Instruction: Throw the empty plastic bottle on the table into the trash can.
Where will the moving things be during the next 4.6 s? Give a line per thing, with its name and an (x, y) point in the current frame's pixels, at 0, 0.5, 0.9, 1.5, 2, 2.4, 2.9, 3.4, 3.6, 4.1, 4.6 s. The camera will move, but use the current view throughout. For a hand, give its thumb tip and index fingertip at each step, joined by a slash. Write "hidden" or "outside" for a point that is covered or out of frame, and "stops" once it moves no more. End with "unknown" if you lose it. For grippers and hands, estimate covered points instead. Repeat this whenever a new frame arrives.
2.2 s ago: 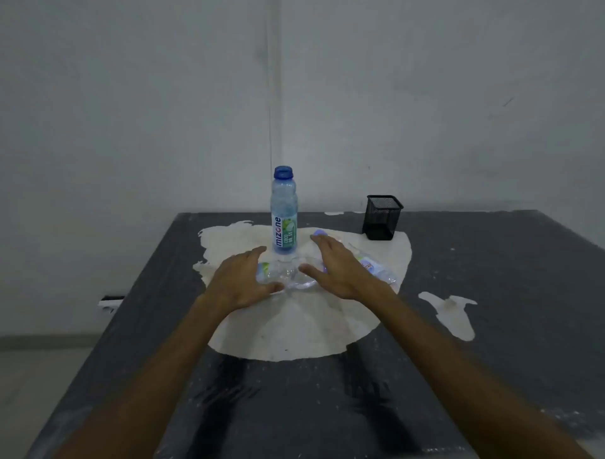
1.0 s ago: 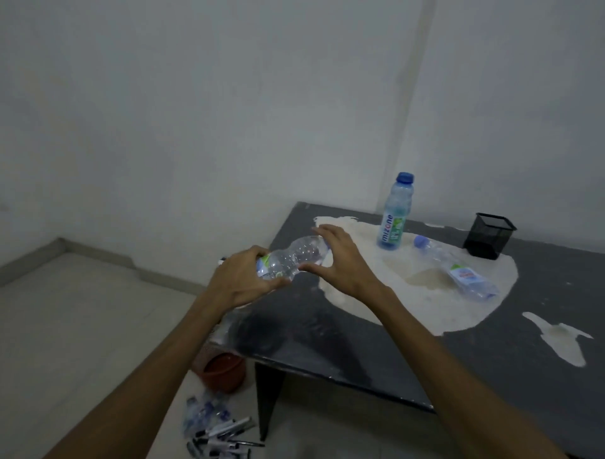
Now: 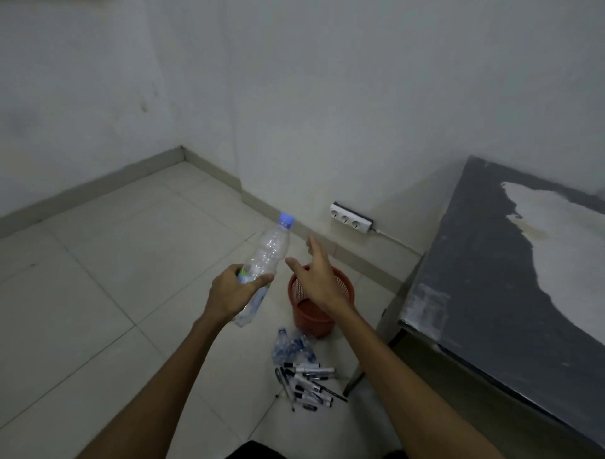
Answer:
clear plastic bottle with blue cap: (262, 268) (283, 287) (299, 299) (303, 316) (316, 293) stops
left hand: (271, 273)/(254, 276) (291, 285)/(277, 286) (304, 301)/(288, 304) (308, 301)/(300, 291) (312, 297)/(301, 284) (302, 291)/(292, 278) (284, 261)/(266, 240) (371, 234)/(339, 196) (476, 247)/(435, 204) outside outside
right hand: (286, 257)/(310, 235) (306, 278)/(317, 265) (321, 295)/(332, 283) (326, 302)/(335, 290) (327, 304)/(332, 292) (319, 303)/(324, 291) (317, 266)/(331, 248) (413, 241)/(431, 202) (546, 255)/(565, 213) outside outside

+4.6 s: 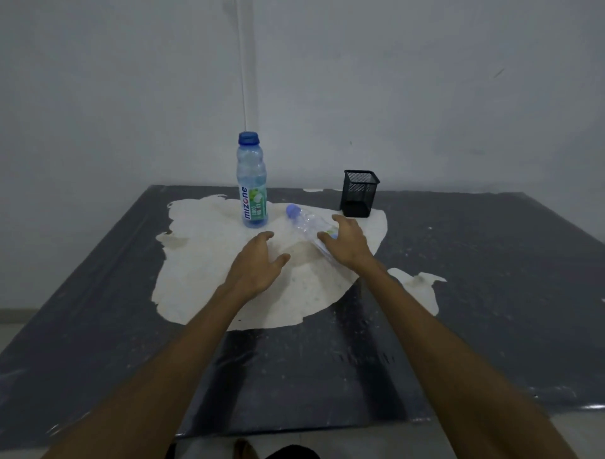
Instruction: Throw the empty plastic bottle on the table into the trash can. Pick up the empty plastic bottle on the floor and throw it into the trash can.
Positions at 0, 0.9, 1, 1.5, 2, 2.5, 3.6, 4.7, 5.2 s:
crumpled Le Minerale bottle: (320, 233) (279, 274) (252, 277) outside outside outside (66, 409) (77, 409) (77, 409)
left hand: (289, 253)/(271, 232) (247, 296)/(231, 269) (213, 308)/(198, 279) outside outside outside (2, 431)/(8, 428) outside (141, 228)/(136, 219)
right hand: (318, 234)/(333, 218) (285, 263)/(288, 262) (260, 272)/(263, 269) outside/(13, 316) outside outside (52, 391)/(72, 381) outside/(10, 262) (227, 216)/(251, 208)

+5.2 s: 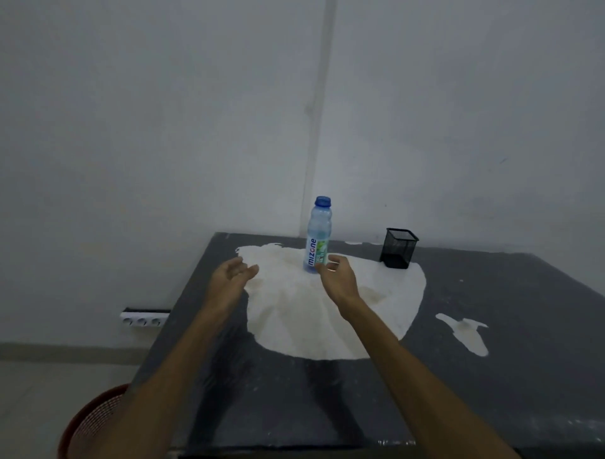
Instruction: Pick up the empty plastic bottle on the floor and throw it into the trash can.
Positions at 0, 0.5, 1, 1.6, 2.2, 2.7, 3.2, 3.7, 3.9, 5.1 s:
blue Mizone bottle: (318, 235) (318, 235) (308, 238) (113, 281) outside (57, 453) (93, 432) (69, 433) stops
left hand: (256, 269)/(244, 261) (323, 237)/(297, 226) (311, 239)/(293, 228) (112, 272)/(100, 271) outside (62, 435)/(62, 453) (65, 439)/(85, 450) outside outside outside
right hand: (316, 262)/(329, 257) (308, 257)/(328, 245) (298, 252)/(307, 245) (96, 314)/(106, 306) outside (118, 411)/(109, 434) (134, 420)/(120, 442) outside outside outside

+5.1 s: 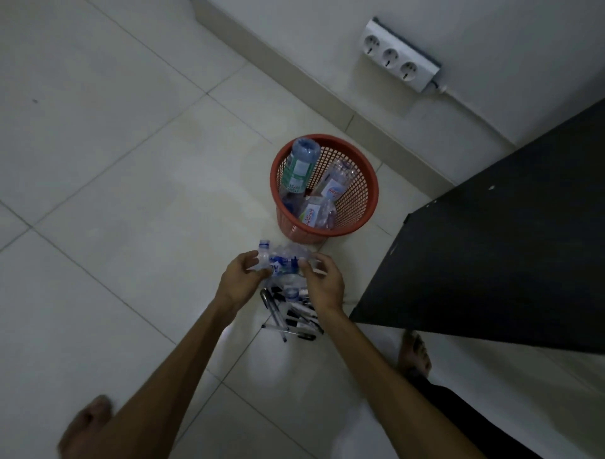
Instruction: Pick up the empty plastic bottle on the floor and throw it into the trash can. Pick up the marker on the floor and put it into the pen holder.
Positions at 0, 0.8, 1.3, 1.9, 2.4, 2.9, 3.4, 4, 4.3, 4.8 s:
crushed bottle with blue label: (286, 262) (335, 180) (297, 207) stops
small crushed bottle with blue neck ring: (269, 267) (269, 267) (269, 267) (267, 262) (269, 263) (254, 226) (312, 194) (304, 199) stops
left hand: (273, 268)/(257, 253) (298, 217)/(293, 196) (258, 249)/(251, 237) (272, 266)/(256, 267) (274, 262)/(258, 264) (257, 231)/(245, 235) (316, 190)/(300, 176) (277, 267)/(255, 249) (276, 300)/(258, 283) (282, 332)/(282, 316)
right hand: (300, 260)/(307, 256) (348, 188)/(354, 196) (323, 211)/(341, 197) (319, 216)/(338, 201) (319, 216)/(337, 201) (322, 216)/(339, 203) (342, 216)/(355, 200) (340, 262)/(349, 245) (320, 295)/(324, 279) (302, 324)/(303, 312)

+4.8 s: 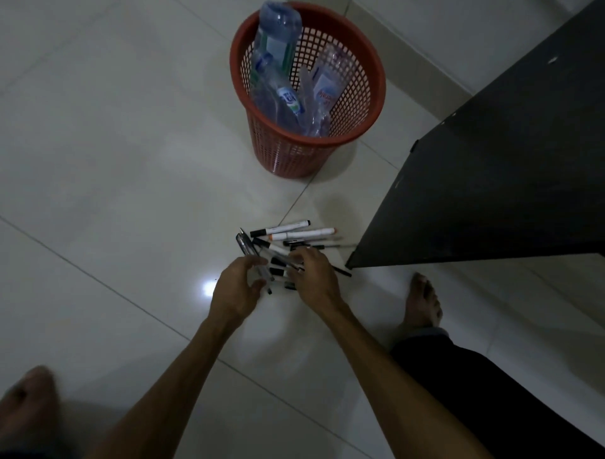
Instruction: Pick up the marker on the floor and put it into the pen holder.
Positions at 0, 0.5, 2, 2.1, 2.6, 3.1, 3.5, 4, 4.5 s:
bunch of marker and pens: (284, 275) (283, 275) (264, 252) (259, 243) hidden hidden hidden hidden hidden
left hand: (264, 282)/(264, 263) (256, 286)/(264, 279) (246, 276)/(249, 259) (242, 271)/(243, 254) (147, 416)/(117, 328) unknown
right hand: (289, 272)/(291, 258) (291, 276)/(289, 264) (266, 247)/(268, 240) (257, 239)/(259, 231) unknown

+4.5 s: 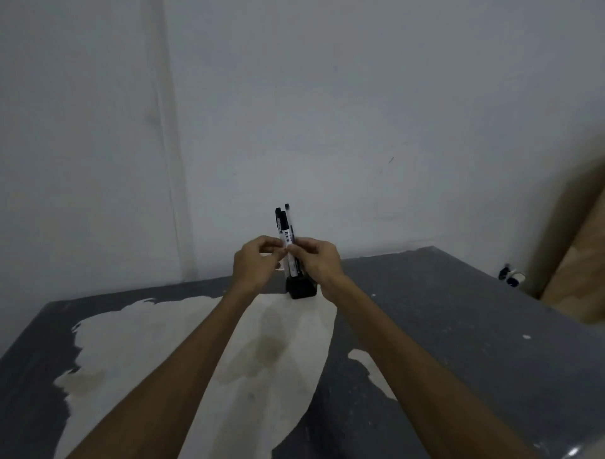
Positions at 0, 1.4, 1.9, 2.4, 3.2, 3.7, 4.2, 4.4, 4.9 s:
bunch of marker and pens: (288, 241) (302, 262) (305, 267) (305, 267) hidden hidden hidden hidden hidden
left hand: (286, 247)/(282, 242) (294, 253)/(287, 246) (261, 290)/(247, 277) outside unknown
right hand: (288, 247)/(290, 243) (306, 252)/(315, 245) (294, 286)/(308, 278) (75, 425)/(118, 383) unknown

